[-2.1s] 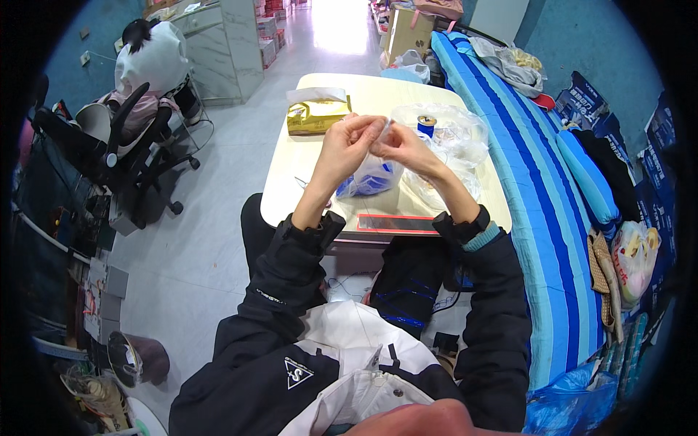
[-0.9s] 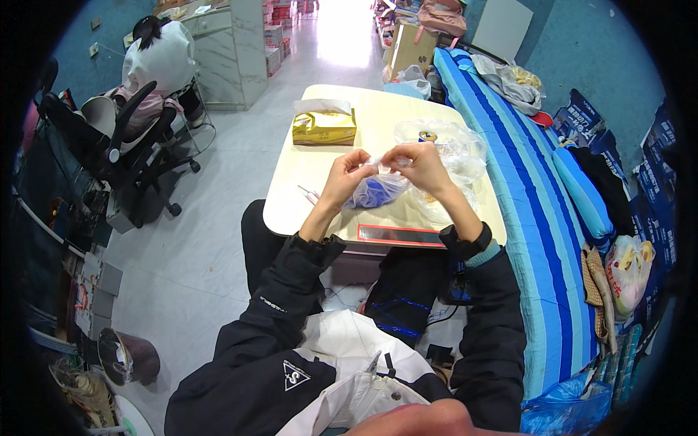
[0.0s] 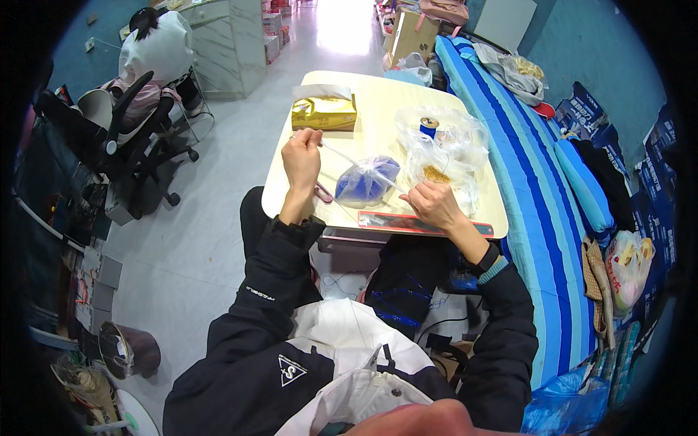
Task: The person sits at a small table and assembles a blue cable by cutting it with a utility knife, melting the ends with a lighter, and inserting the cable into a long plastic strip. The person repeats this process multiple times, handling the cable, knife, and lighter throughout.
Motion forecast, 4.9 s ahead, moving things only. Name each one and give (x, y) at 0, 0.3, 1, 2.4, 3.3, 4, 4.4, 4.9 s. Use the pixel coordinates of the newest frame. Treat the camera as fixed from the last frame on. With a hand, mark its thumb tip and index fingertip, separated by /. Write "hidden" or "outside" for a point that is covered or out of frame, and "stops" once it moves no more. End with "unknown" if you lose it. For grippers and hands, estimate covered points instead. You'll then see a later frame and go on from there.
small plastic bag of blue items: (365, 183) (374, 188) (449, 131) hidden (433, 148) (440, 150) stops
small plastic bag of gold items: (441, 178) (441, 178) (441, 178) (441, 178) (436, 186) (427, 185) (413, 169) (408, 204)
left hand: (320, 130)/(319, 138) (363, 144)/(363, 148) (371, 169)/(370, 173) (380, 194)/(379, 199) (417, 171)/(398, 169) (389, 154)/(380, 157) (365, 109)/(363, 114) (425, 171)/(423, 164)
right hand: (402, 194)/(420, 199) (384, 176)/(387, 163) (462, 115)/(464, 118) (401, 124)/(401, 123) (432, 124)/(429, 117) (482, 184)/(483, 187) (487, 144)/(487, 158) (413, 188)/(407, 151)

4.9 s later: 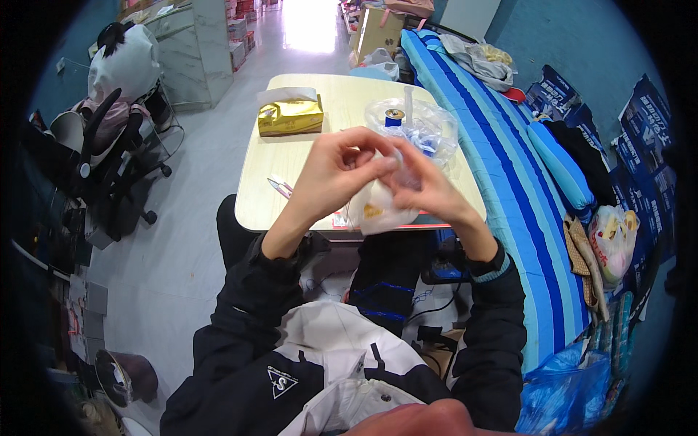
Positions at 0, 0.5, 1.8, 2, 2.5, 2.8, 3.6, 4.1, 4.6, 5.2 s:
small plastic bag of gold items: (382, 201) (375, 213) (357, 204) (416, 158) hidden hidden hidden hidden hidden hidden
metal ruler in red-edged sleeve: (423, 220) (423, 220) (423, 220) (423, 220) (423, 220) (423, 220) (423, 220) (423, 220) (423, 220) (389, 216)
thin blue cord: (380, 303) (380, 303) (380, 303) (380, 303) (380, 303) (371, 294) (344, 265) (364, 238) (349, 260) (358, 289)
left hand: (395, 166)/(392, 159) (377, 177)/(368, 165) (306, 182)/(307, 190) (334, 191)/(333, 195) (323, 192)/(338, 201) (318, 181)/(338, 189) (319, 217)/(344, 209) (335, 232)/(337, 235) (347, 248)/(346, 246) (315, 249)/(335, 220)
right hand: (384, 185)/(375, 148) (396, 154)/(376, 172) (442, 180)/(436, 174) (455, 96)/(446, 96) (408, 134)/(402, 128) (426, 106)/(420, 91) (352, 247)/(347, 251) (405, 246)/(398, 256) (351, 260)/(349, 260) (363, 252)/(380, 218)

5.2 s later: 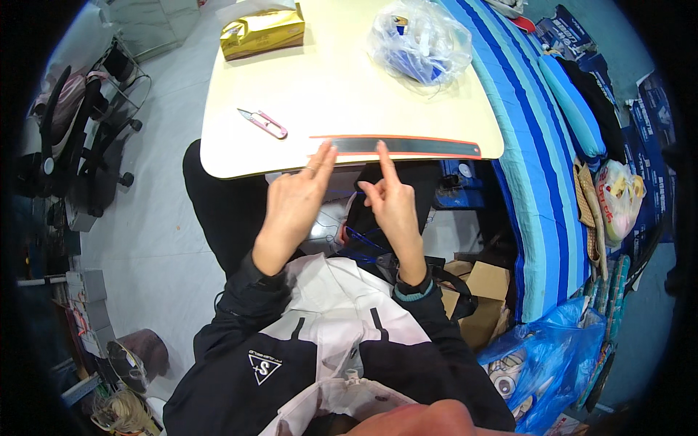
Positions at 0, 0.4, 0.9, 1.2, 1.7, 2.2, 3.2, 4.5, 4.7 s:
metal ruler in red-edged sleeve: (397, 146) (380, 149) stops
thin blue cord: (365, 242) (365, 242) (385, 171) (387, 167) (385, 172) (373, 219) (352, 159) (362, 146) (360, 145)
left hand: (304, 189)/(327, 151) (309, 186)/(315, 173) (360, 184)/(372, 198) (373, 203)/(375, 204) (369, 202)/(369, 205) (340, 229)/(337, 236) (295, 173)/(300, 180) (287, 161)/(283, 161) (286, 162)/(282, 163)
right hand: (363, 186)/(383, 145) (363, 242)/(355, 239) (412, 184)/(399, 178) (414, 182)/(402, 176) (417, 182)/(407, 178) (407, 219)/(411, 220) (449, 142)/(447, 156) (428, 150)/(429, 142) (418, 158)/(418, 144)

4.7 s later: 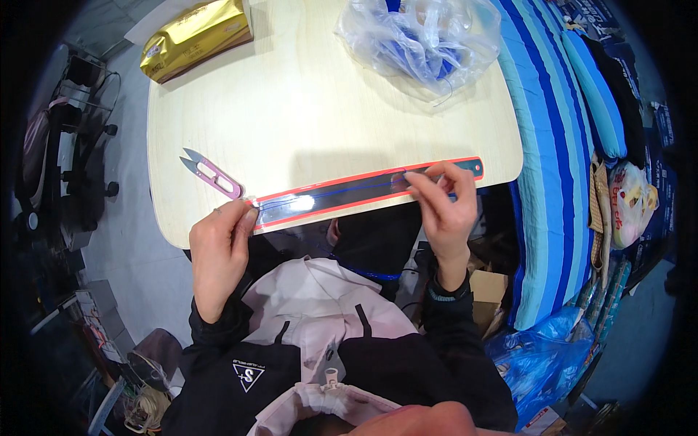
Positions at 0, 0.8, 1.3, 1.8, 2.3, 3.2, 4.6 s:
thin blue cord: (338, 192) (338, 191) (301, 200) (287, 201) (279, 205) (237, 215) (285, 202)
left hand: (250, 215)/(246, 215) (254, 211)/(248, 217) (256, 212)/(250, 214) (257, 216)/(249, 217) (235, 213)/(232, 211) (186, 230)/(185, 232) (255, 209)/(247, 203)
right hand: (415, 189)/(417, 175) (408, 205)/(417, 178) (341, 253)/(344, 192) (316, 262)/(315, 196) (323, 260)/(315, 195) (331, 253)/(315, 195) (331, 249)/(314, 194)

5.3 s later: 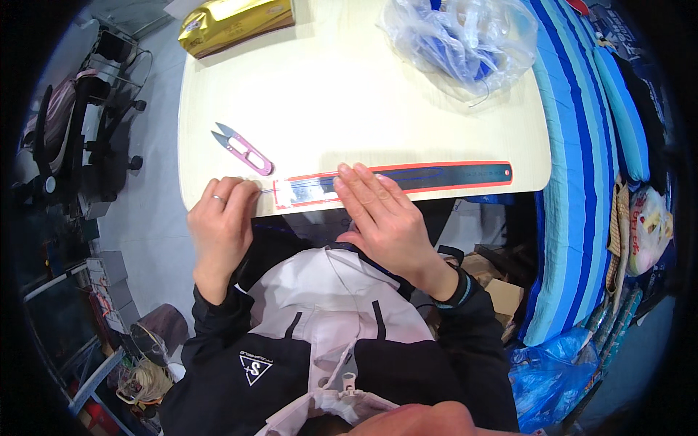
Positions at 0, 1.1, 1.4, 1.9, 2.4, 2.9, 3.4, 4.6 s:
thin blue cord: (305, 186) (308, 186) (311, 184) (311, 184) (304, 201) (337, 255) (339, 244) (351, 270)
left hand: (251, 194)/(252, 189) (268, 191)/(263, 186) (265, 189)/(265, 181) (263, 201)/(270, 187) (281, 211)/(287, 203) (323, 258)/(322, 253) (329, 258)/(335, 255) (332, 286)/(332, 281)
right hand: (348, 242)/(340, 183) (353, 239)/(343, 182) (353, 237)/(344, 182) (353, 234)/(346, 180) (311, 230)/(312, 197) (351, 259)/(351, 269) (398, 226)/(379, 227) (357, 263)/(357, 260)

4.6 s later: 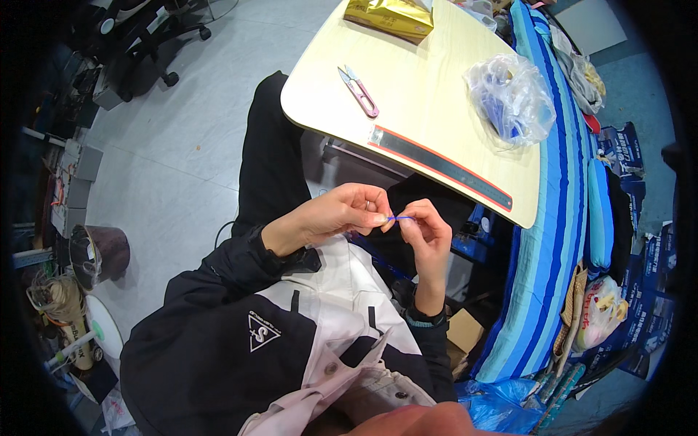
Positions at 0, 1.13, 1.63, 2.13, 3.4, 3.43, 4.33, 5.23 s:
thin blue cord: (399, 218) (390, 234) (396, 222) (409, 222) (419, 203) (419, 203) (418, 202) (395, 202)
left hand: (386, 221)/(382, 221) (380, 231)/(379, 231) (386, 218)/(384, 216) (390, 216)/(383, 219) (387, 200)/(391, 196) (387, 202)/(391, 199) (383, 211)/(380, 211) (374, 206)/(369, 207)
right hand: (400, 219)/(401, 216) (379, 252)/(382, 255) (421, 231)/(393, 244) (451, 222)/(429, 207) (480, 199)/(412, 189) (481, 200)/(414, 190) (535, 226)/(488, 220) (499, 219)/(449, 229)

